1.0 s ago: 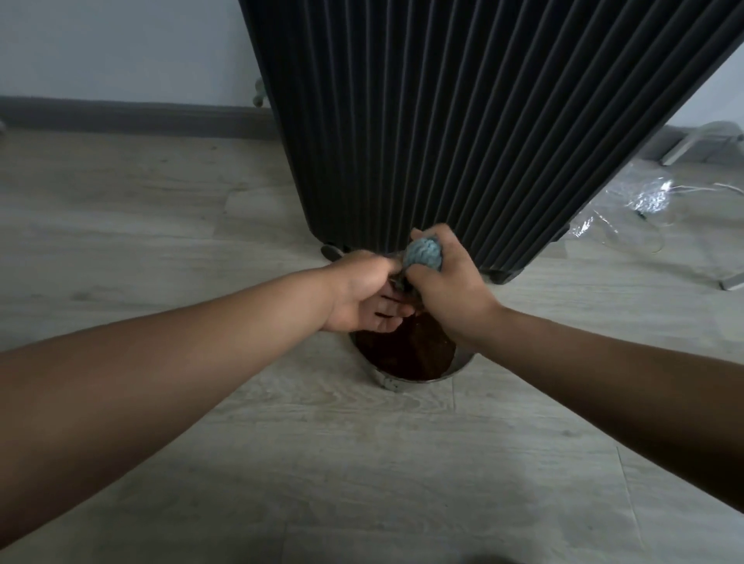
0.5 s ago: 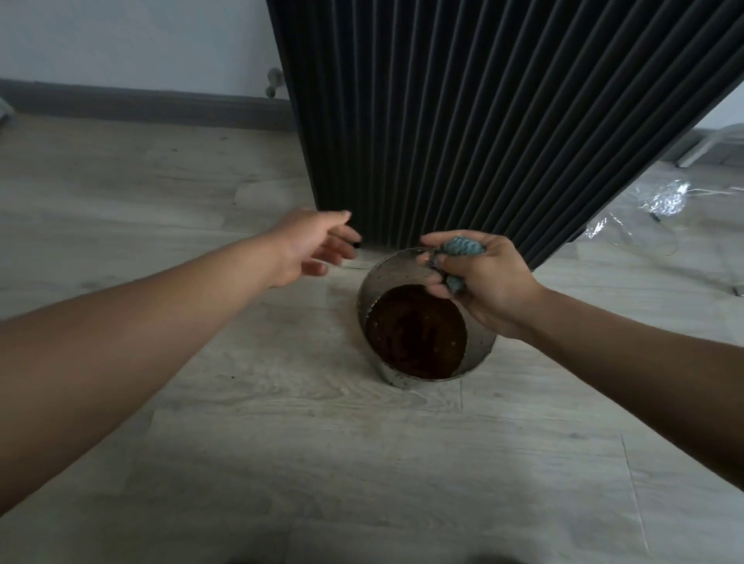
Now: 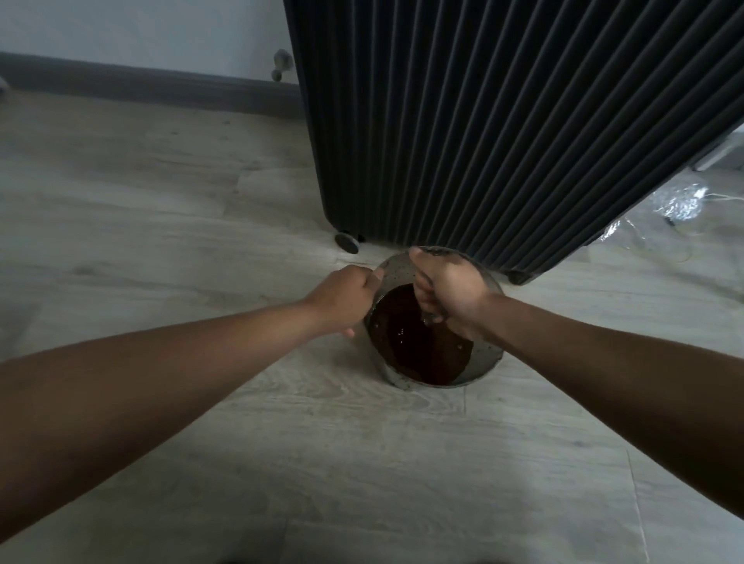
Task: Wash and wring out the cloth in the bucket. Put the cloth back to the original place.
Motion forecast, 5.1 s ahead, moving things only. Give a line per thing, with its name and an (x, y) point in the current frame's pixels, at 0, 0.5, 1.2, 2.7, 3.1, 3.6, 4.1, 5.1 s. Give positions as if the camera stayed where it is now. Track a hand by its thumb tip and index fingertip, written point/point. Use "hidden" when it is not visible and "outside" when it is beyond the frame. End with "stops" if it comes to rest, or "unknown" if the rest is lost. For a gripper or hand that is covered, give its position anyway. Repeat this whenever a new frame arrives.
left hand: (380, 267)/(381, 292) (382, 269)/(363, 301) unknown
right hand: (412, 245)/(433, 281) (415, 275)/(421, 291) unknown

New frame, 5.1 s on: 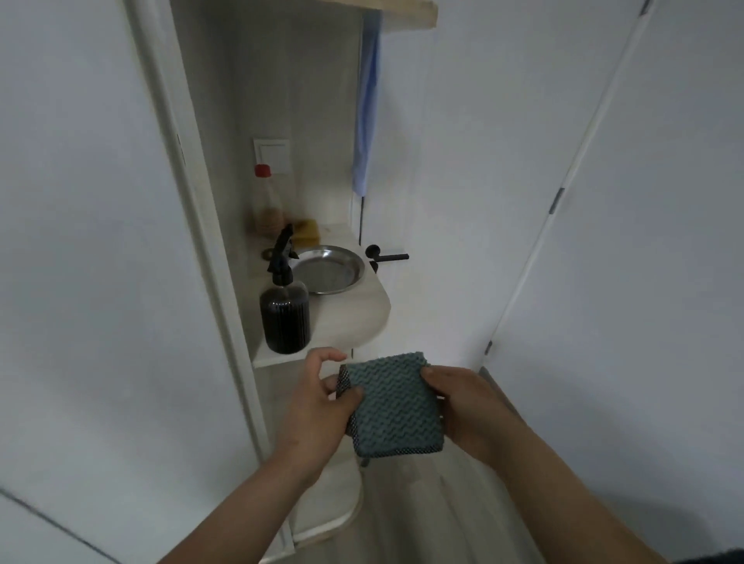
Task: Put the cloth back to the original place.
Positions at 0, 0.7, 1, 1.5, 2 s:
teal knitted cloth: (392, 405) (369, 302) (355, 277) (368, 300) (361, 303)
left hand: (359, 384)/(351, 357) (336, 301)/(341, 301) (338, 267)/(332, 268) (382, 317)/(361, 304) (368, 306)/(357, 304)
right hand: (422, 368)/(404, 379) (379, 279)/(373, 288) (361, 266)/(349, 268) (380, 281)/(376, 283) (370, 308)/(360, 305)

